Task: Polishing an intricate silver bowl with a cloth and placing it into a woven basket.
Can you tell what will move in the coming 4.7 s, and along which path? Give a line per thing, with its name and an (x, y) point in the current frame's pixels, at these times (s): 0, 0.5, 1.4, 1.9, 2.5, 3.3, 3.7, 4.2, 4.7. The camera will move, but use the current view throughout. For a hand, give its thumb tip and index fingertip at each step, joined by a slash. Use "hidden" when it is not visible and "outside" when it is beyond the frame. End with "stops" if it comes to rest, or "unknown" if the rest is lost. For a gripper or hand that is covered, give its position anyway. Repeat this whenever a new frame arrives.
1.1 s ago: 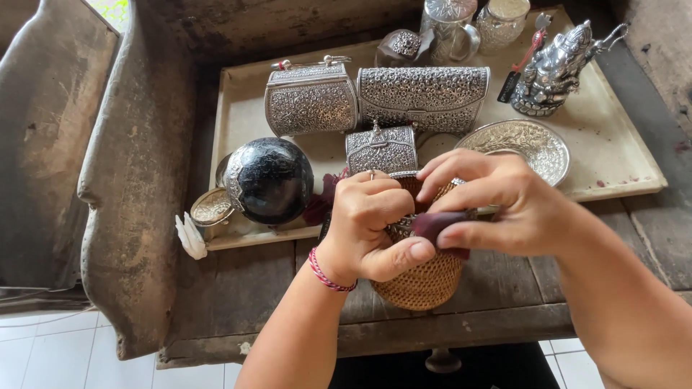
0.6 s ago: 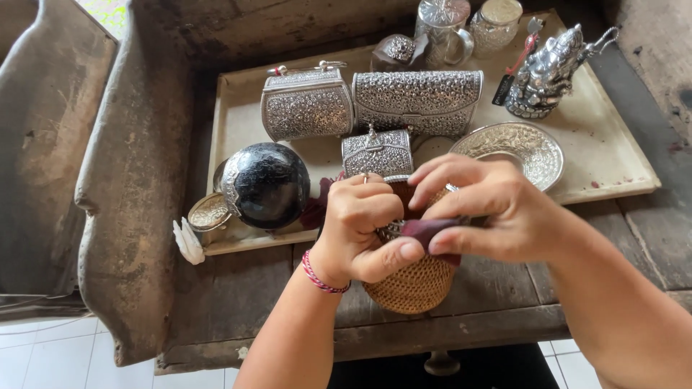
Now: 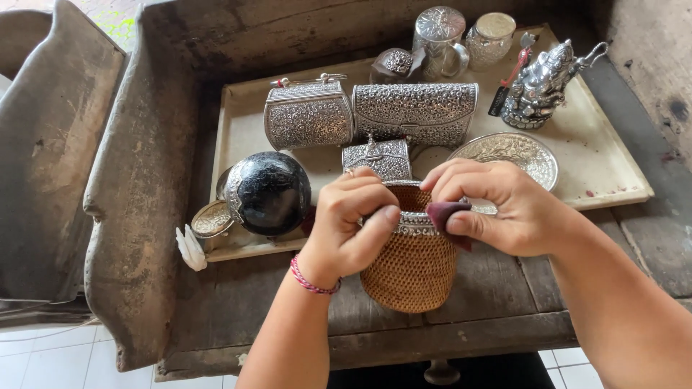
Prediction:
woven basket with silver rim: (408, 249) (399, 255) (394, 256) (398, 252) (405, 251) (407, 244) (414, 248) (414, 249) (410, 253)
maroon polishing cloth: (447, 216) (439, 236) (440, 241) (454, 242) (439, 238) (435, 212) (432, 235) (427, 236) (423, 230)
left hand: (396, 205)/(393, 221) (412, 216)/(385, 244) (412, 227)/(374, 243) (417, 235)/(376, 244) (425, 238)/(377, 241) (404, 221)/(371, 231) (413, 224)/(385, 240) (409, 225)/(381, 234) (400, 218)/(381, 232)
right hand: (450, 226)/(440, 222) (427, 257)/(435, 235) (433, 257)/(435, 244) (449, 263)/(438, 244) (427, 261)/(427, 238) (448, 232)/(444, 208) (429, 252)/(430, 229) (419, 255)/(426, 230) (420, 245)/(415, 222)

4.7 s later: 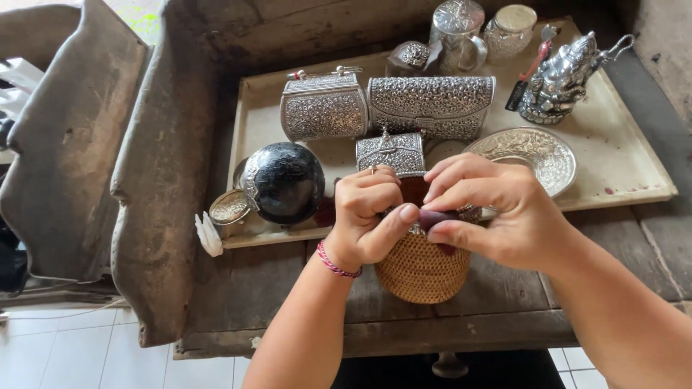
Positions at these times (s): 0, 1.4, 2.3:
maroon polishing cloth: (436, 221) (461, 212) (453, 238)
left hand: (413, 207)/(393, 222) (425, 204)/(391, 229) (435, 212)/(398, 234)
right hand: (432, 236)/(427, 213) (476, 214)/(458, 203) (443, 229)/(439, 211)

